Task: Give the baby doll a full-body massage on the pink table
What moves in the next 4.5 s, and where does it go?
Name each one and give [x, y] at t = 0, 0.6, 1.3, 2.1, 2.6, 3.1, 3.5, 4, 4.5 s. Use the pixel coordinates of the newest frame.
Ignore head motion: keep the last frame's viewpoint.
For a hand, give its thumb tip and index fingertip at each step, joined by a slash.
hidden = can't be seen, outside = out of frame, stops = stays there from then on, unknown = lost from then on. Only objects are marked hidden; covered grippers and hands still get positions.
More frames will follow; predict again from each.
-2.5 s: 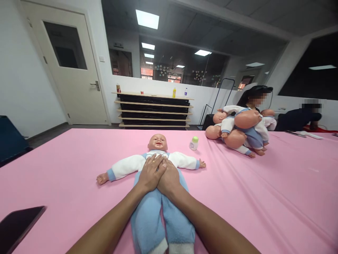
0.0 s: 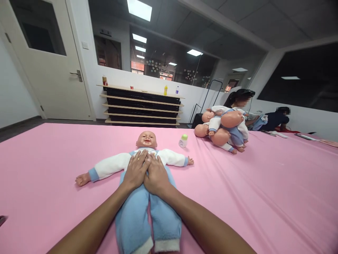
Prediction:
left hand: [148, 161]/[148, 152] [143, 165]/[145, 153] [143, 166]/[144, 153] [141, 165]/[142, 153] [142, 165]/[141, 153] [144, 164]/[147, 154] [145, 167]/[145, 152] [151, 174]/[154, 159] [145, 166]/[145, 156]
right hand: [144, 170]/[145, 154] [142, 172]/[145, 153] [140, 172]/[145, 154] [142, 170]/[142, 155] [142, 170]/[146, 154] [141, 172]/[141, 159] [143, 170]/[146, 154] [140, 174]/[134, 163] [146, 171]/[153, 155]

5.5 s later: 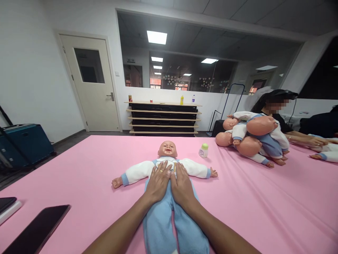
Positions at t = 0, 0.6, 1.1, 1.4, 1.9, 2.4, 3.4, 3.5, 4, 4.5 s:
left hand: [169, 173]/[172, 164] [166, 175]/[163, 161] [173, 177]/[174, 165] [164, 170]/[164, 162] [166, 175]/[163, 162] [166, 173]/[167, 162] [167, 173]/[167, 163] [166, 172]/[165, 162] [172, 179]/[172, 165] [166, 171]/[164, 162]
right hand: [173, 173]/[176, 162] [167, 175]/[167, 163] [177, 171]/[177, 162] [166, 179]/[161, 173] [166, 175]/[172, 162] [167, 179]/[167, 169] [168, 178]/[167, 168] [166, 179]/[163, 170] [169, 177]/[175, 163] [166, 180]/[161, 171]

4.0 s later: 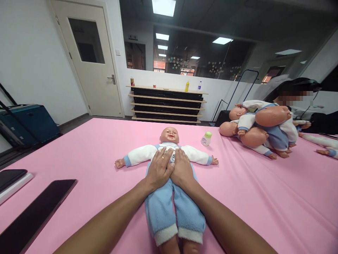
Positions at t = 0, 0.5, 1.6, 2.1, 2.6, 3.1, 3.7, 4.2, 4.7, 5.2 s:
left hand: [174, 164]/[174, 151] [167, 156]/[166, 148] [169, 158]/[168, 148] [175, 165]/[174, 149] [172, 160]/[169, 149] [173, 162]/[170, 149] [167, 156]/[164, 149] [172, 161]/[173, 151] [168, 158]/[166, 149] [168, 160]/[170, 150]
right hand: [170, 162]/[177, 149] [168, 164]/[163, 155] [169, 163]/[171, 153] [167, 164]/[168, 149] [171, 163]/[173, 151] [169, 163]/[171, 149] [167, 164]/[165, 153] [171, 163]/[174, 151] [168, 163]/[169, 150] [168, 164]/[166, 153]

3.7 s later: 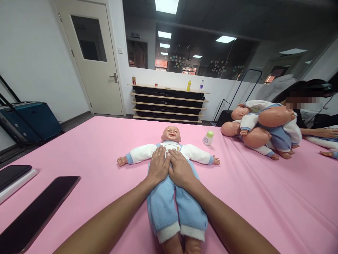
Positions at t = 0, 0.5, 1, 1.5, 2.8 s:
left hand: [169, 155]/[166, 148] [174, 160]/[175, 150] [170, 157]/[168, 147] [170, 159]/[172, 148] [169, 154]/[169, 146]
right hand: [169, 163]/[167, 152] [173, 162]/[176, 150] [170, 162]/[171, 149] [170, 163]/[168, 152] [169, 162]/[167, 152]

